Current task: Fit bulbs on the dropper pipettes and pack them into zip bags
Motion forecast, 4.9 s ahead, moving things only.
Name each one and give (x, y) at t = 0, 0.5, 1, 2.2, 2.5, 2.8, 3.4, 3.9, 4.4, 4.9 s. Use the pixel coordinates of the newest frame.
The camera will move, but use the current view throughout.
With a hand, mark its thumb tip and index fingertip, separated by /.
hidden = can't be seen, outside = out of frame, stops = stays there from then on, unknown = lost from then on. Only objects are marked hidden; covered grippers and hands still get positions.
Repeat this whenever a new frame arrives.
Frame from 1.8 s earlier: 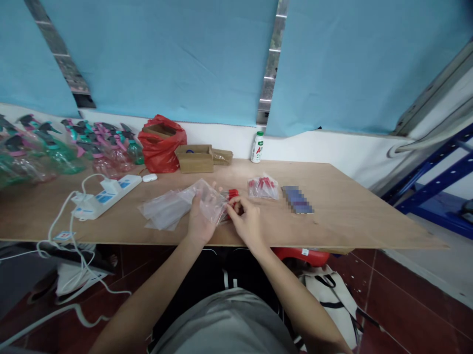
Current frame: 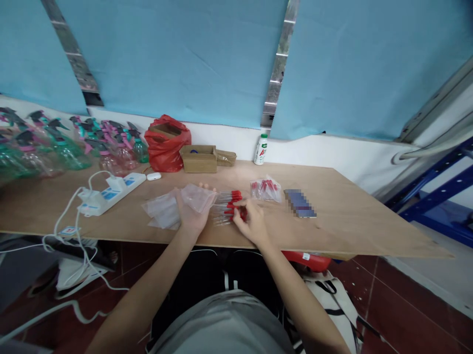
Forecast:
clear zip bag: (196, 199) (213, 199) (211, 201) (195, 196) (194, 198) (198, 197) (213, 199) (215, 201) (212, 201) (199, 199)
dropper pipette with red bulb: (225, 206) (221, 205) (212, 205) (197, 197) (195, 198) (200, 197) hidden hidden hidden hidden
dropper pipette with red bulb: hidden hidden hidden (231, 202) (234, 201) (224, 205) (222, 207) (217, 205) (214, 205) hidden
left hand: (176, 188)/(193, 186) (209, 193)/(215, 186) (207, 195)/(214, 186) (187, 190)/(192, 181) (185, 191)/(191, 182) (191, 191)/(198, 181) (211, 195)/(219, 185) (215, 197)/(224, 188) (212, 198)/(219, 188) (197, 194)/(199, 185)
right hand: (236, 211)/(233, 209) (228, 213)/(226, 213) (227, 215)/(225, 214) (233, 211)/(230, 210) (242, 204)/(239, 202) (233, 209)/(230, 207) (226, 211)/(224, 210) (226, 211)/(224, 210) (227, 211)/(225, 210) (244, 218)/(241, 214)

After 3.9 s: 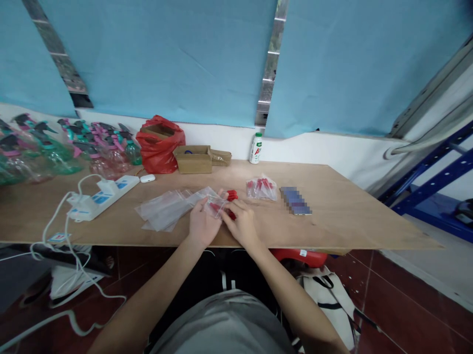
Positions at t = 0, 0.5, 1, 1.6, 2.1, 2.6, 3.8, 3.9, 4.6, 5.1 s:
clear zip bag: (210, 202) (207, 202) (193, 200) (190, 200) (195, 201) (205, 203) (193, 200) (191, 199) (192, 199) (204, 201)
dropper pipette with red bulb: hidden hidden (230, 213) (234, 203) (213, 209) (208, 207) hidden hidden hidden hidden
dropper pipette with red bulb: hidden hidden hidden hidden hidden hidden (224, 217) (225, 217) (216, 210) (207, 209)
left hand: (210, 198)/(219, 188) (207, 199)/(214, 188) (191, 195)/(193, 186) (184, 194)/(187, 185) (193, 197)/(194, 187) (204, 198)/(210, 190) (187, 194)/(190, 185) (184, 193)/(187, 184) (184, 194)/(186, 183) (199, 199)/(204, 186)
right hand: (221, 211)/(219, 211) (222, 212)/(220, 210) (239, 218)/(236, 214) (244, 206)/(242, 203) (221, 215)/(219, 211) (218, 213)/(216, 213) (234, 220)/(233, 219) (234, 219)/(234, 218) (226, 213)/(224, 212) (212, 217)/(211, 215)

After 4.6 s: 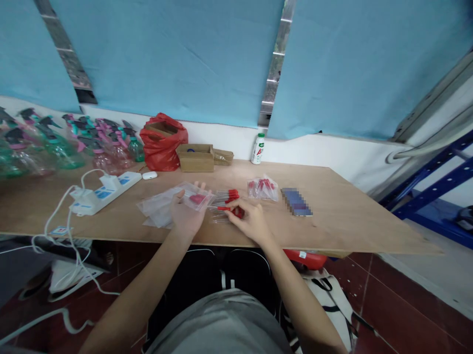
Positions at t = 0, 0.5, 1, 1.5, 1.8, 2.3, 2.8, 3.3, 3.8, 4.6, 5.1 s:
clear zip bag: (194, 197) (205, 199) (207, 200) (209, 200) (204, 199) (197, 197) (196, 198) (193, 197) (198, 199) (200, 197) (204, 199)
dropper pipette with red bulb: (218, 208) (209, 207) (208, 205) (211, 204) hidden hidden hidden hidden hidden hidden hidden
dropper pipette with red bulb: hidden hidden hidden hidden hidden (230, 220) (230, 219) (230, 208) (219, 211) (206, 204) (207, 205)
left hand: (186, 191)/(188, 181) (201, 197)/(206, 184) (205, 197)/(212, 186) (208, 198)/(218, 188) (200, 195)/(205, 184) (191, 191)/(196, 181) (190, 191)/(195, 182) (184, 191)/(190, 182) (192, 193)/(194, 183) (203, 199)/(204, 183) (208, 199)/(212, 186)
right hand: (227, 212)/(226, 210) (213, 215)/(212, 213) (212, 215)/(213, 213) (219, 213)/(219, 215) (224, 217)/(225, 218) (244, 224)/(243, 222) (245, 222)/(240, 221) (245, 215)/(240, 214) (231, 217)/(229, 219) (216, 213)/(215, 210) (213, 214)/(211, 211)

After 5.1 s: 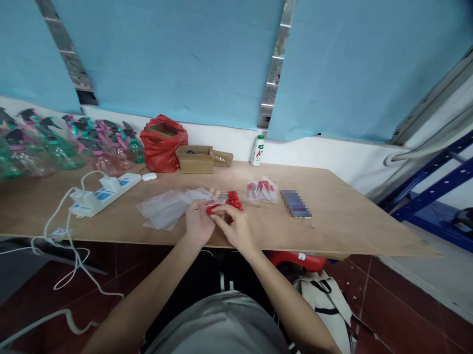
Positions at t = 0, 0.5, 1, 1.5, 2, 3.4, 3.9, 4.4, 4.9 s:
clear zip bag: (203, 201) (203, 200) (204, 200) (207, 202) (215, 204) (212, 201) (213, 202) (241, 211) (230, 217)
left hand: (207, 201)/(212, 188) (204, 199)/(212, 187) (206, 199)/(214, 188) (209, 201)/(216, 188) (212, 203)/(222, 192) (215, 201)/(230, 191) (212, 198)/(221, 190) (224, 204)/(220, 217) (223, 197)/(224, 201)
right hand: (213, 216)/(210, 212) (215, 214)/(210, 212) (213, 215)/(212, 212) (213, 214)/(213, 214) (229, 206)/(224, 203) (221, 219)/(219, 214) (226, 216)/(220, 214) (253, 195)/(251, 196) (235, 202)/(235, 206)

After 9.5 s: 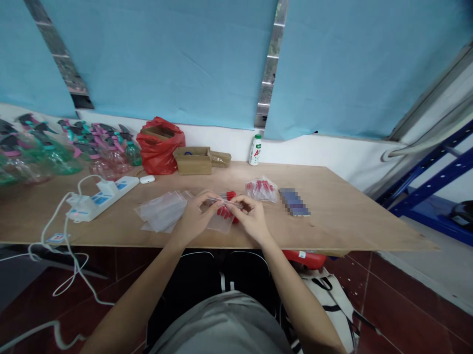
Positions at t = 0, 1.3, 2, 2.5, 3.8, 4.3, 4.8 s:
clear zip bag: (221, 215) (219, 211) (218, 210) (219, 214) (217, 206) (266, 182) (263, 188)
left hand: (222, 201)/(222, 205) (218, 195)/(217, 200) (216, 194)/(217, 197) (222, 201)/(220, 205) (207, 190)/(207, 193) (176, 187)/(173, 185) unknown
right hand: (228, 206)/(229, 207) (232, 200)/(233, 203) (232, 201)/(235, 203) (226, 206)/(227, 205) (226, 210)/(230, 202) (269, 179)/(275, 176) (269, 185)/(273, 183)

